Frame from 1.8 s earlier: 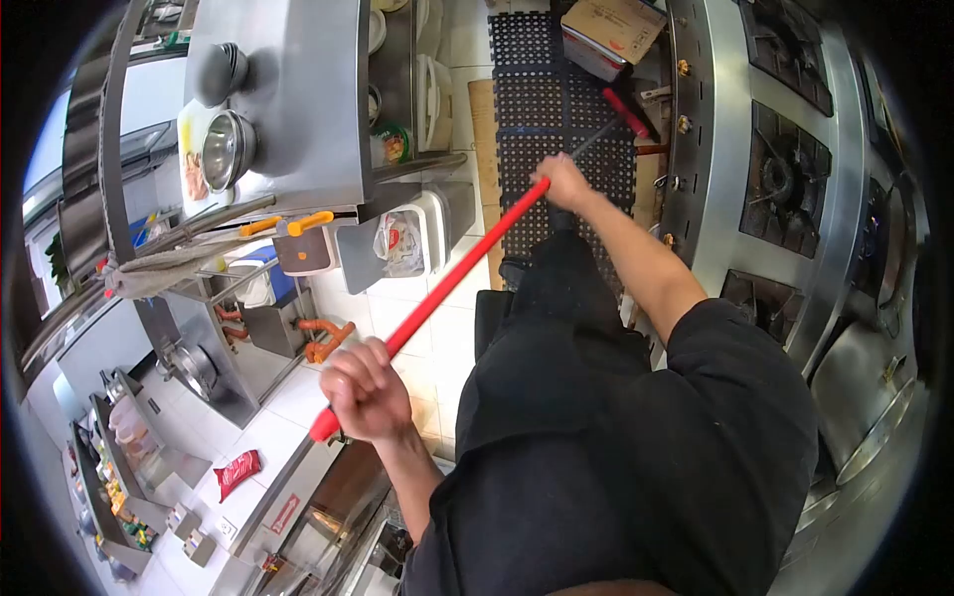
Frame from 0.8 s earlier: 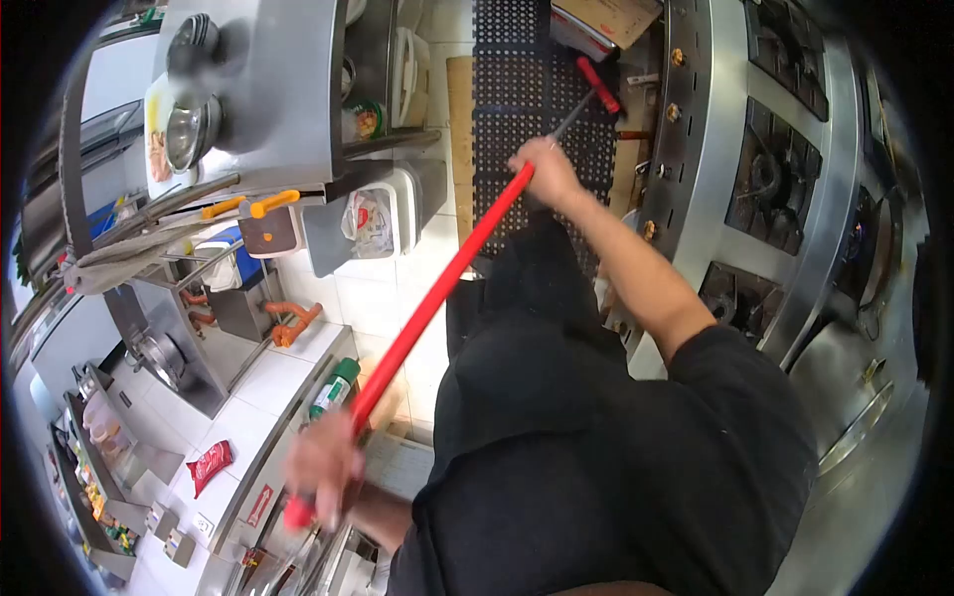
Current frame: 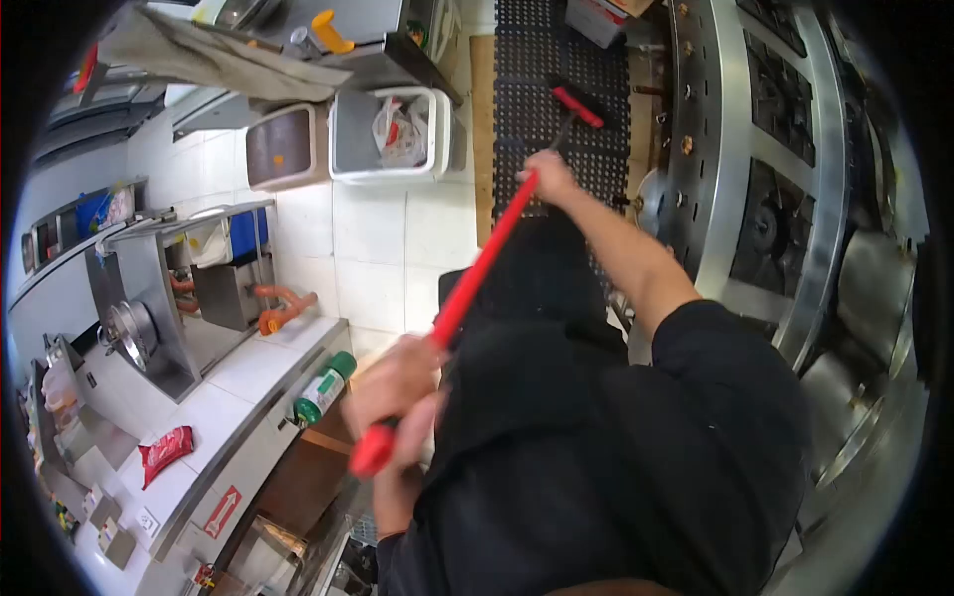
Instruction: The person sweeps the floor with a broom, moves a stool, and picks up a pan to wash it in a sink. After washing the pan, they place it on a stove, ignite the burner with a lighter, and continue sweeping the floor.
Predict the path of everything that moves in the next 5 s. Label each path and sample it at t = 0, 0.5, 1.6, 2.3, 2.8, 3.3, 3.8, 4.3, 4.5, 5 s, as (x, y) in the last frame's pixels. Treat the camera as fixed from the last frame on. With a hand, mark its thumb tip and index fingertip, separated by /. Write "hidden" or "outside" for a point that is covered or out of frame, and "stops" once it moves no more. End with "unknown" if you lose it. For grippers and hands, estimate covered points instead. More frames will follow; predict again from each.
red-handled broom: (507, 221) (510, 267) (428, 434) (442, 458) (429, 472) (456, 496) (406, 521) (402, 425) (369, 428) (415, 255)
left hand: (429, 410)/(416, 419) (365, 488)/(362, 487) outside outside outside (381, 587)/(379, 584) outside (326, 554)/(340, 558) outside (312, 449)/(339, 461)
right hand: (521, 178)/(534, 179) (526, 213)/(538, 218) (442, 359)/(450, 360) (454, 386)/(465, 389) (426, 399)/(434, 402) (490, 427)/(498, 430) (431, 447)/(440, 445) (449, 331)/(450, 329) (408, 364)/(407, 361) (458, 188)/(454, 184)

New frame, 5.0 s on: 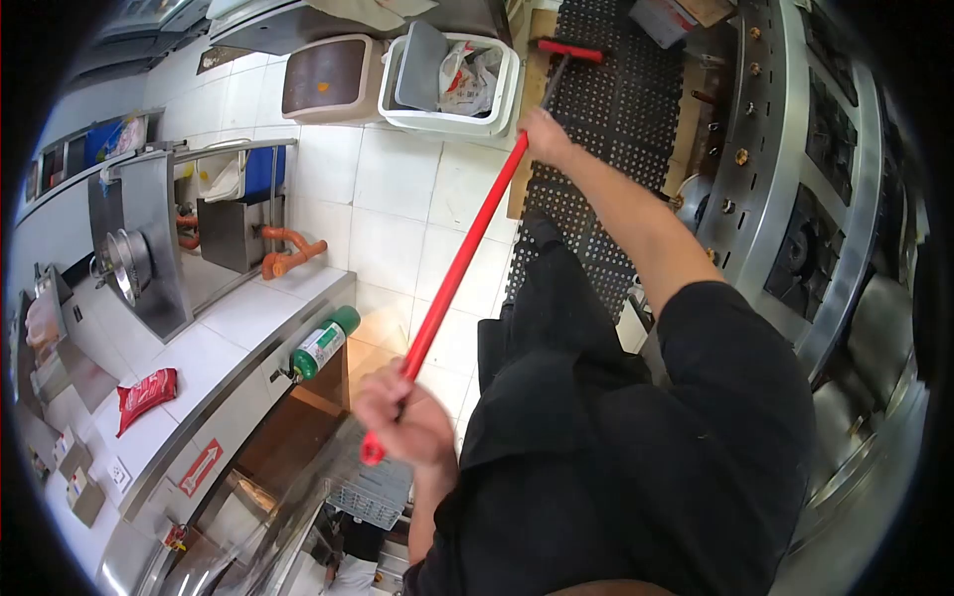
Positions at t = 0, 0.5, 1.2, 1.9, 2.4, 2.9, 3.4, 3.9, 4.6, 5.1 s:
red-handled broom: (492, 198) (462, 332) (445, 376) (357, 480) (383, 253) (395, 218) (393, 221) (386, 224) (338, 232) (397, 218)
white and grey swing-lid trash bin: (449, 83) (449, 83) (449, 83) (449, 83) (449, 83) (449, 106) (519, 120) (635, 107) (620, 100) (620, 100)
left hand: (352, 411)/(382, 428) (331, 543)/(365, 552) (341, 540)/(366, 543) outside (194, 546)/(229, 556) (130, 501)/(171, 522) (130, 495)/(166, 513) (124, 485)/(158, 504) (216, 580)/(253, 581) (348, 419)/(369, 419)
right hand: (524, 145)/(521, 141) (493, 274)/(491, 267) (495, 287)/(496, 283) (471, 258)/(477, 239) (483, 87)/(495, 90) (493, 91)/(497, 91) (581, 110)/(582, 109) (679, 140)/(672, 141) (460, 179)/(444, 136) (420, 159)/(426, 154)

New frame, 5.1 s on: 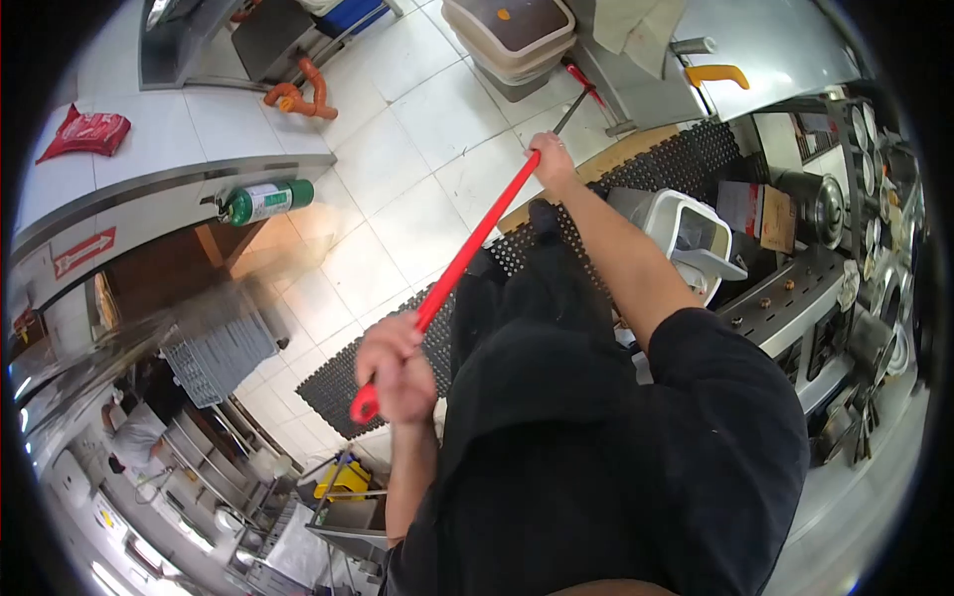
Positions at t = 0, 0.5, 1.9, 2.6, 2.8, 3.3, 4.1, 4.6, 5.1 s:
red-handled broom: (504, 201) (488, 251) (440, 299) (494, 221) (453, 249) (451, 257) (254, 274) (314, 155) (331, 137)
brown and beige swing-lid trash bin: (510, 34) (510, 34) (510, 34) (510, 34) (510, 34) (510, 34) (510, 34) (506, 14) (509, 19)
left hand: (379, 366)/(393, 375) (351, 564)/(356, 542) outside/(287, 592) (367, 422)/(377, 429) (312, 487)/(328, 490) (325, 459)/(338, 464) (141, 458)/(165, 468) (81, 382)/(106, 410) (67, 341)/(89, 379)
right hand: (525, 153)/(532, 154) (500, 197)/(511, 200) (484, 197)/(497, 200) (509, 177)/(518, 178) (469, 210)/(478, 211) (482, 201)/(491, 201) (474, 125)/(487, 115) (512, 42)/(512, 35) (519, 29)/(529, 23)

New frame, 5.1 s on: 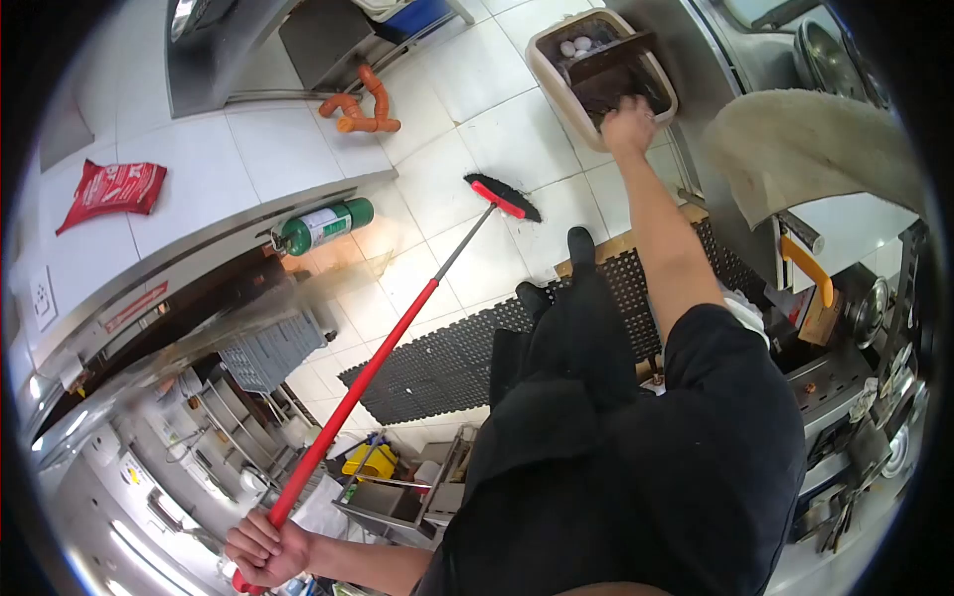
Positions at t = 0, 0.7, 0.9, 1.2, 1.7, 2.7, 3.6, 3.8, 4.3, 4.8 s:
red-handled broom: (411, 313) (428, 323) (410, 360) (399, 380) (401, 372) (416, 344) (427, 346) (417, 352) (412, 375) (492, 443)
brown and beige swing-lid trash bin: (601, 79) (596, 107) (635, 156) (643, 264) (615, 252) (600, 240) (593, 234) (619, 295) (632, 346) (640, 333)
left hand: (240, 557)/(261, 565) (246, 573)/(265, 557) (247, 547)/(264, 545) (244, 531)/(257, 530) (247, 530)/(260, 527) (252, 557)/(268, 542) (258, 558)/(271, 548) (247, 536)/(260, 535) (232, 580)/(243, 569) (319, 589)/(321, 569)
right hand: (615, 114)/(627, 104) (624, 161)/(631, 161) (660, 231)/(655, 222) (646, 291)/(643, 283) (634, 314)/(647, 319) (650, 287)/(647, 292) (634, 290)/(642, 288) (641, 348)/(646, 340) (650, 401)/(654, 398) (545, 317)/(564, 304)

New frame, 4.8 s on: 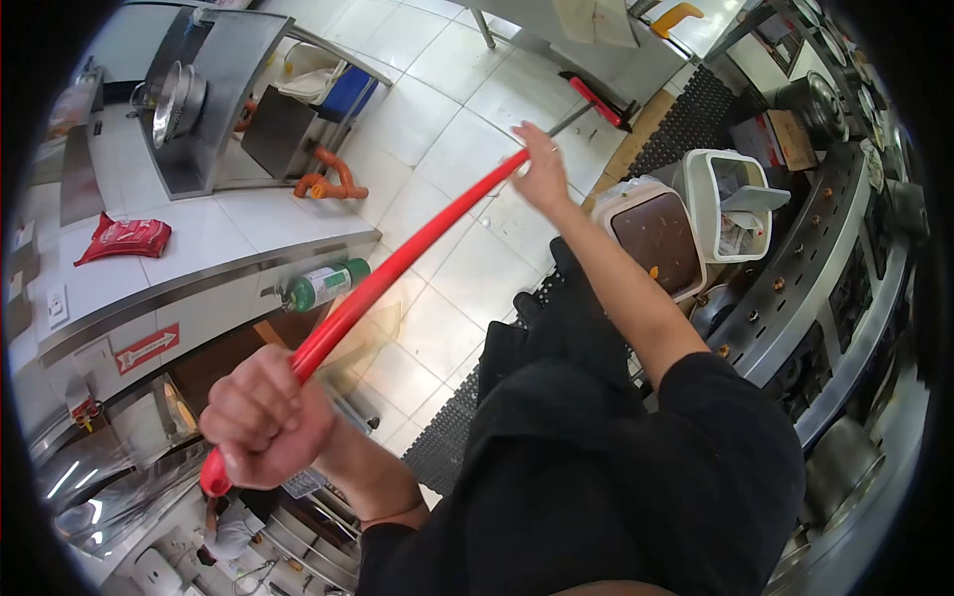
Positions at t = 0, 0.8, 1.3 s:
red-handled broom: (477, 194) (324, 238) (372, 231)
left hand: (231, 457)/(258, 450) (171, 295)/(191, 291) (408, 215)/(407, 226)
right hand: (509, 166)/(515, 142) (366, 230)/(378, 224) (270, 156)/(279, 163)

